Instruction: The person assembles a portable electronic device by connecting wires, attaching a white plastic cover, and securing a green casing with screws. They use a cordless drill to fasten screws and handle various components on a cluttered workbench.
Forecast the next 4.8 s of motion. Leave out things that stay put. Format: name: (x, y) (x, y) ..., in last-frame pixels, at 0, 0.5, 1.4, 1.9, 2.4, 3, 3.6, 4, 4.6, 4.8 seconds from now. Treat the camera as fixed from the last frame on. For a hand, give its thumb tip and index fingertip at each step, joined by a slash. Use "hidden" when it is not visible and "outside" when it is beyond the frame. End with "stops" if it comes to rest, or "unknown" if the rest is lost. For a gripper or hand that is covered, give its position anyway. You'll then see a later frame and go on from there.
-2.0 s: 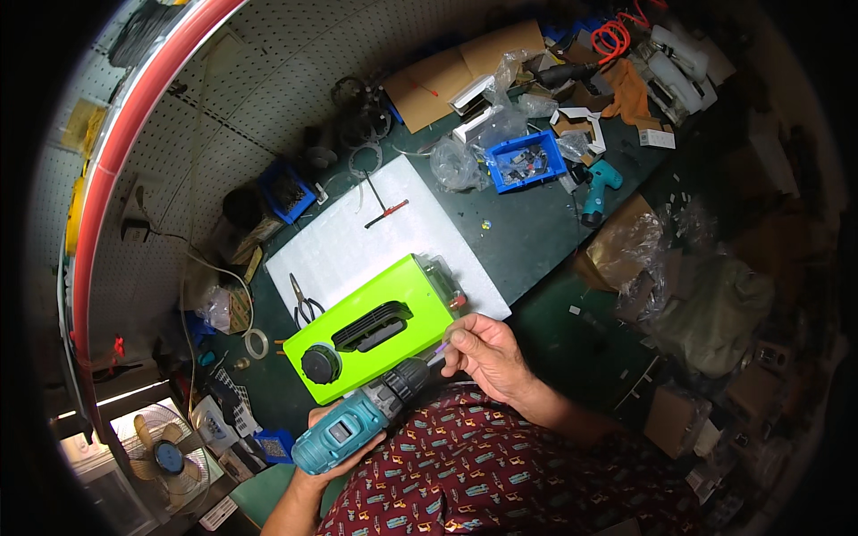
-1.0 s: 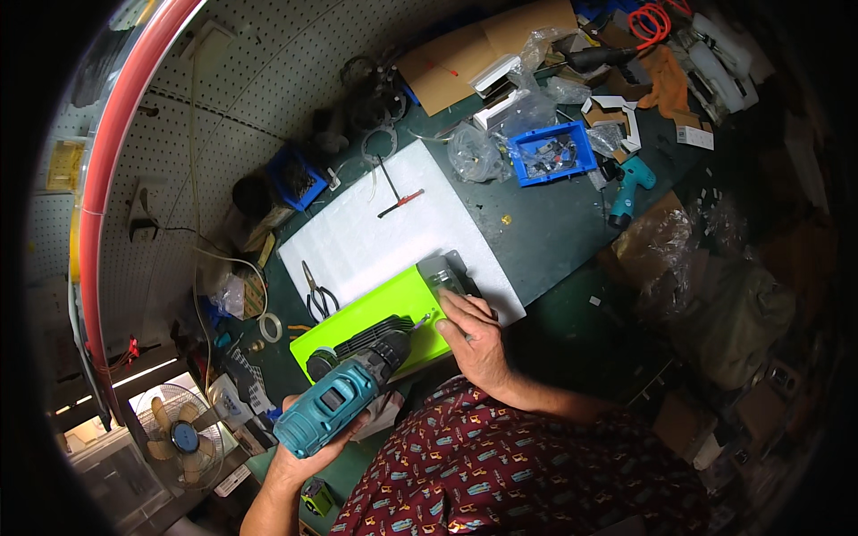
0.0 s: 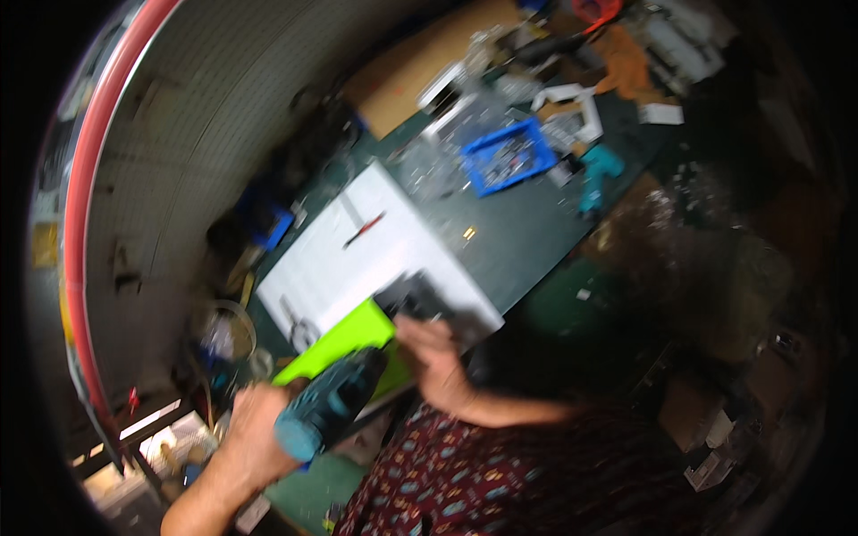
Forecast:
teal cordless drill with black and silver chuck: (326, 406) (325, 390) (335, 460) (329, 480) (278, 490) (276, 491) (316, 426) (317, 422) (286, 427) (286, 427)
lime green device casing with black handle: (359, 348) (359, 348) (359, 348) (359, 348) (359, 348) (359, 348) (359, 348) (364, 354) (368, 357) (376, 354)
left hand: (316, 428)/(308, 404) (330, 418)/(317, 396) (364, 463)/(348, 441) (368, 476)/(351, 457) (324, 489)/(313, 474) (306, 465)/(299, 455) (328, 425)/(317, 408) (322, 417)/(323, 403) (332, 383)/(345, 376) (329, 383)/(344, 380)
right hand: (403, 350)/(396, 329) (444, 297)/(442, 281) (543, 184)/(548, 188) (474, 296)/(466, 290) (337, 450)/(340, 444) (303, 431)/(310, 429) (317, 401)/(291, 382) (335, 389)/(312, 370) stops

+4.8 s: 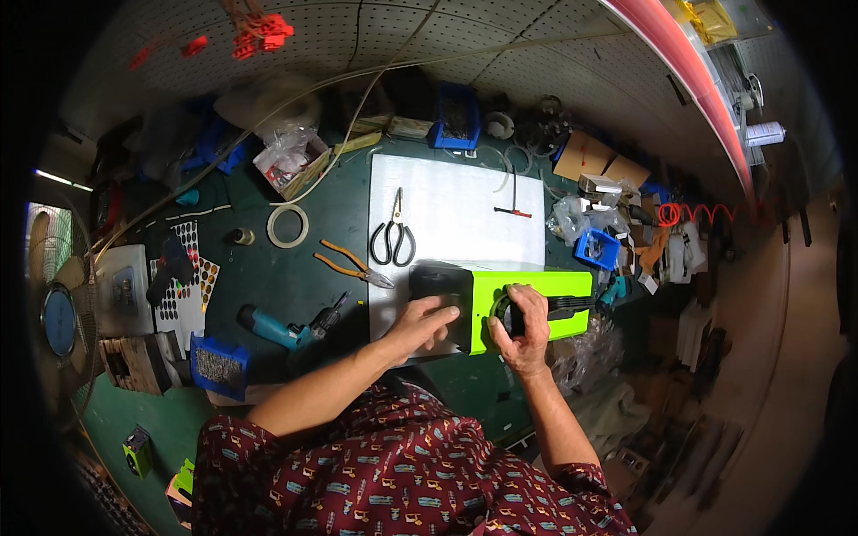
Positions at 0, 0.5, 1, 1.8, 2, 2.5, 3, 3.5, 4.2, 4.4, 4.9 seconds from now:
teal cordless drill with black and silver chuck: (288, 332) (288, 332) (288, 332) (288, 332) (288, 332) (305, 338) (296, 339) (353, 369) (366, 364) (397, 349) (459, 318)
left hand: (457, 311)/(455, 316) (470, 318)/(455, 303) (469, 322)/(446, 293) (440, 323)/(434, 287) (436, 322)/(432, 285) (298, 336)/(305, 311) (273, 344)/(290, 316) (347, 360)/(353, 343) (356, 373)/(366, 357) (376, 374)/(391, 353) (433, 353)/(429, 318)
right hand: (494, 320)/(512, 290) (504, 318)/(520, 295) (499, 321)/(514, 296) (478, 320)/(494, 293) (476, 319)/(492, 294) unknown

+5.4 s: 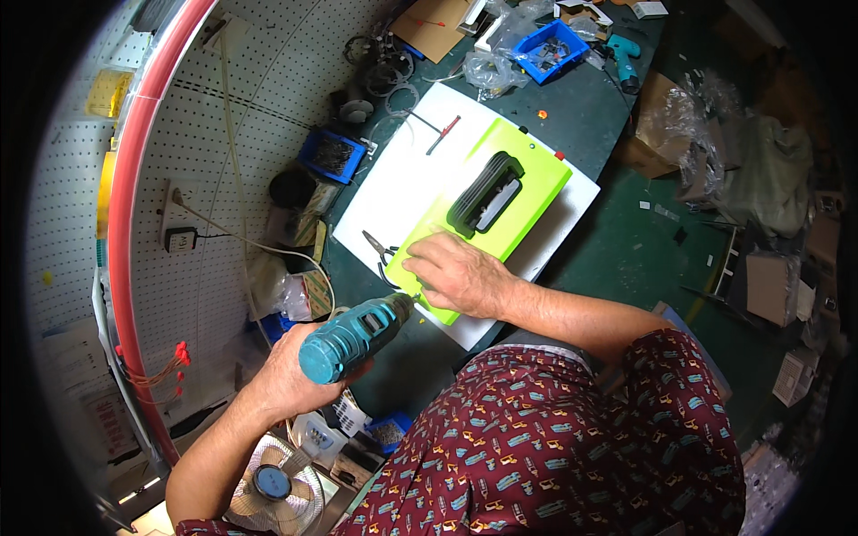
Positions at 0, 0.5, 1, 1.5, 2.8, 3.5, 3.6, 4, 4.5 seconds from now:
teal cordless drill with black and silver chuck: (350, 339) (346, 327) (383, 385) (407, 380) (412, 372) stops
lime green device casing with black handle: (479, 217) (482, 216) (472, 224) (460, 238) (496, 246) (497, 263) (490, 252) (472, 248) (458, 224)
left hand: (365, 371)/(360, 345) (382, 360)/(375, 328) (404, 389)/(384, 377) (425, 340)/(401, 328) (423, 267)/(435, 260) (435, 317)/(454, 306) (424, 310)/(445, 301) (423, 288)/(444, 281) (445, 334)/(454, 327)
right hand: (428, 291)/(409, 264) (431, 290)/(410, 261) (438, 287)/(415, 261) (469, 281)/(444, 255) (510, 151)/(499, 159) (516, 167)/(512, 197) (501, 158)/(502, 193) (535, 149)/(540, 164) (476, 158)/(465, 150)

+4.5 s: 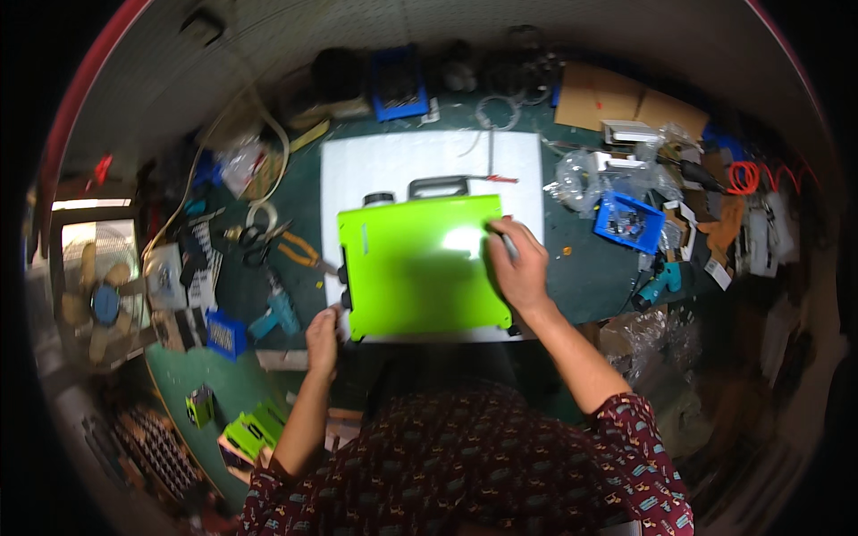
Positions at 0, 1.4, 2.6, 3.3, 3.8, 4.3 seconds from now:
left hand: (329, 312)/(340, 311) (382, 340)/(370, 321) (482, 294)/(486, 288) (495, 301)/(494, 292) (439, 362)/(431, 346) (377, 316)/(366, 298)
right hand: (492, 239)/(493, 223) (448, 303)/(427, 250) (441, 289)/(427, 253) (448, 299)/(425, 259) (442, 316)/(424, 266) (439, 315)/(421, 273)

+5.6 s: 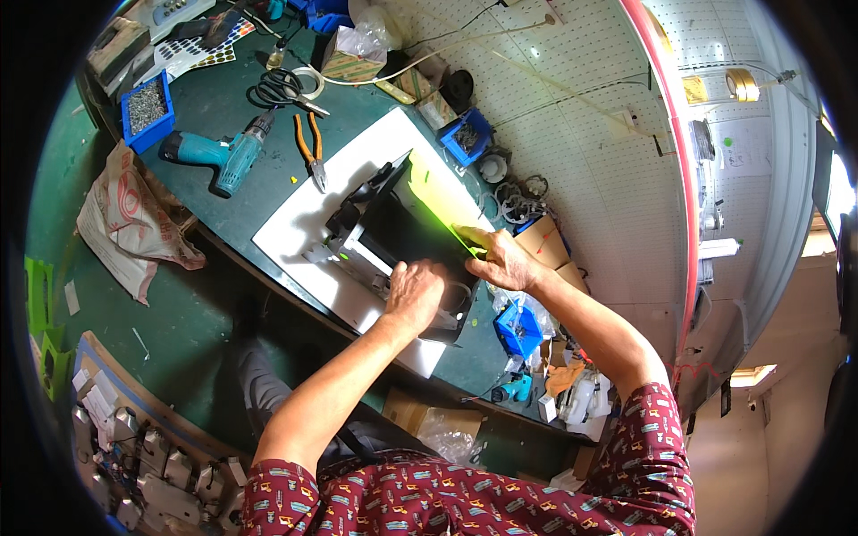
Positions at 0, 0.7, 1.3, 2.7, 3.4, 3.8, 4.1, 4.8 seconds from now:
teal cordless drill with black and silver chuck: (227, 157) (227, 157) (227, 157) (227, 157) (227, 157) (227, 157) (227, 157) (209, 218)
left hand: (432, 288)/(436, 281) (433, 307)/(446, 309) (437, 318)/(450, 309) (318, 246)/(322, 215) (276, 251)/(286, 217) (214, 251)/(229, 203) (170, 189)/(192, 145) (223, 250)/(230, 232)
right hand: (471, 263)/(458, 228) (462, 273)/(449, 233) (446, 281)/(439, 236) (366, 293)/(391, 247) (479, 370)/(473, 374) (482, 374)/(482, 371) (483, 364)/(479, 361) (394, 248)/(383, 245)

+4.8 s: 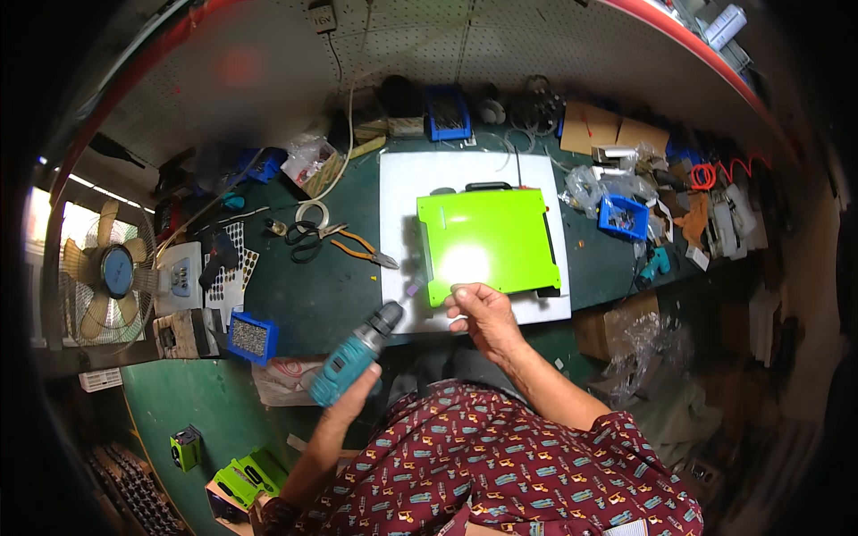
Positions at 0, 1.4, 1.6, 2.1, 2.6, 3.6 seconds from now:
teal cordless drill with black and silver chuck: (350, 360) (344, 328) (345, 321) (343, 319) (352, 306) (379, 312)
left hand: (372, 368)/(367, 353) (367, 344)/(370, 340) (368, 338)/(371, 335) (360, 341)/(355, 333) (368, 329)/(367, 317) (391, 336)/(391, 314)
right hand: (459, 291)/(453, 291) (450, 301)/(438, 257) (453, 296)/(436, 262) (456, 301)/(437, 267) (457, 298)/(436, 269) (430, 303)/(416, 270)

